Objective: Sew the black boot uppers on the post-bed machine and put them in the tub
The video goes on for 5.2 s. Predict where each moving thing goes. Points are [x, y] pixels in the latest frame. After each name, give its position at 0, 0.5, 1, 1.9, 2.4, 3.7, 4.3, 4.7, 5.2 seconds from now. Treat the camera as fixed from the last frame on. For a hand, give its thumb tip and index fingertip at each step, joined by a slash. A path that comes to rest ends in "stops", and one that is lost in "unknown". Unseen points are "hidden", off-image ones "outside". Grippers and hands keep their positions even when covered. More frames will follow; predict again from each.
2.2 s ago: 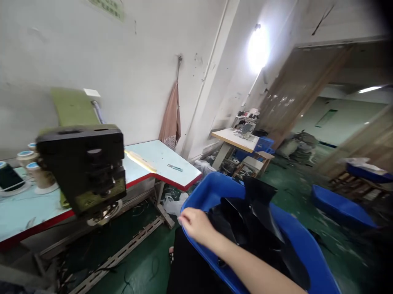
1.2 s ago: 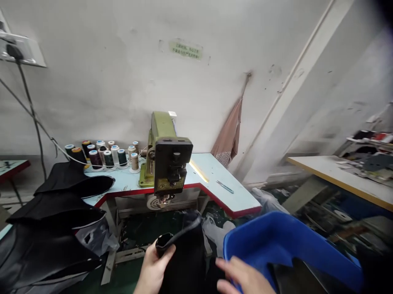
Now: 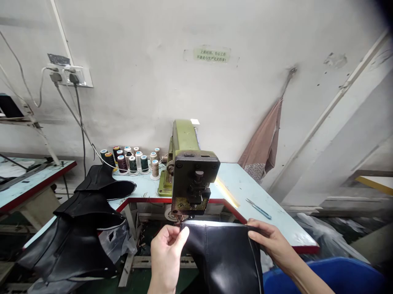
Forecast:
black leather boot upper: [225, 260] [220, 258] [200, 261] [172, 259] [161, 258] [163, 264] [171, 261] [179, 263] [198, 253]
left hand: [187, 226]/[183, 237] [185, 224]/[181, 236] [164, 222]/[158, 225] [141, 217]/[139, 217] [150, 206]/[153, 206] [175, 224]/[170, 228] [171, 225]/[168, 233] [175, 225]/[171, 233] [178, 227]/[177, 234]
right hand: [247, 231]/[246, 231] [243, 229]/[242, 229] [223, 224]/[223, 224] [201, 225]/[200, 223] [184, 227]/[187, 224] [176, 231]/[176, 213] [188, 227]/[189, 228] [185, 226]/[185, 223] [186, 222]/[185, 216]

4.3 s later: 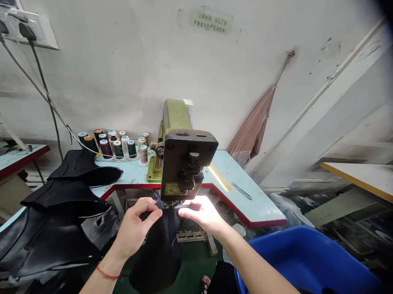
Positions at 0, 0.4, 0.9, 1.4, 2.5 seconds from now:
black leather boot upper: [160, 249] [168, 250] [187, 241] [173, 248] [160, 259]
left hand: [160, 210]/[157, 218] [165, 211]/[160, 218] [167, 212]/[166, 219] [164, 210]/[161, 219] [161, 272]/[160, 273]
right hand: [178, 211]/[179, 212] [175, 212]/[174, 208] [176, 207]/[175, 201] [183, 208]/[184, 206] [178, 223]/[180, 228]

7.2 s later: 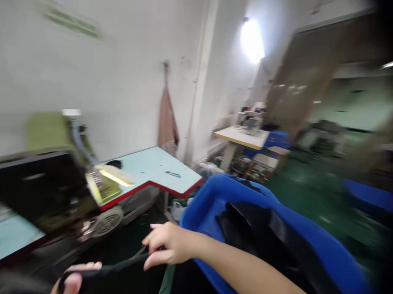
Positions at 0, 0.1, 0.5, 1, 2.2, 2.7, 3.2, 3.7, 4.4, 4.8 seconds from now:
black leather boot upper: [117, 279] [108, 286] [131, 244] [131, 234] [73, 292] outside outside outside outside outside
right hand: [144, 264]/[150, 265] [143, 261]/[148, 258] [154, 213]/[156, 211] [148, 205]/[153, 206] [99, 225]/[104, 223] [77, 241]/[77, 233] [90, 230]/[93, 229] [87, 231]/[96, 231] [88, 234]/[90, 232] [85, 237]/[91, 232]

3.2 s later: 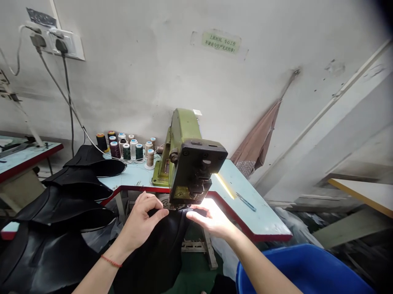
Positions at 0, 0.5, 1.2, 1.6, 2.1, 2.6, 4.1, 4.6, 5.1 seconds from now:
black leather boot upper: [160, 249] [168, 254] [159, 255] [158, 253] [167, 254] [167, 250] [169, 252] [163, 263] [175, 258]
left hand: [167, 208]/[160, 218] [173, 213]/[168, 220] [168, 209]/[162, 218] [165, 210]/[160, 217] [173, 214]/[170, 219] [165, 215]/[159, 221] [162, 213]/[158, 219] [159, 227]/[156, 233] [174, 222]/[173, 225]
right hand: [187, 212]/[185, 212] [188, 213]/[187, 215] [184, 215]/[185, 214] [182, 214]/[184, 213] [179, 215]/[183, 214] [187, 215]/[188, 214] [183, 216]/[186, 214] [172, 234]/[178, 226] [191, 224]/[191, 225]

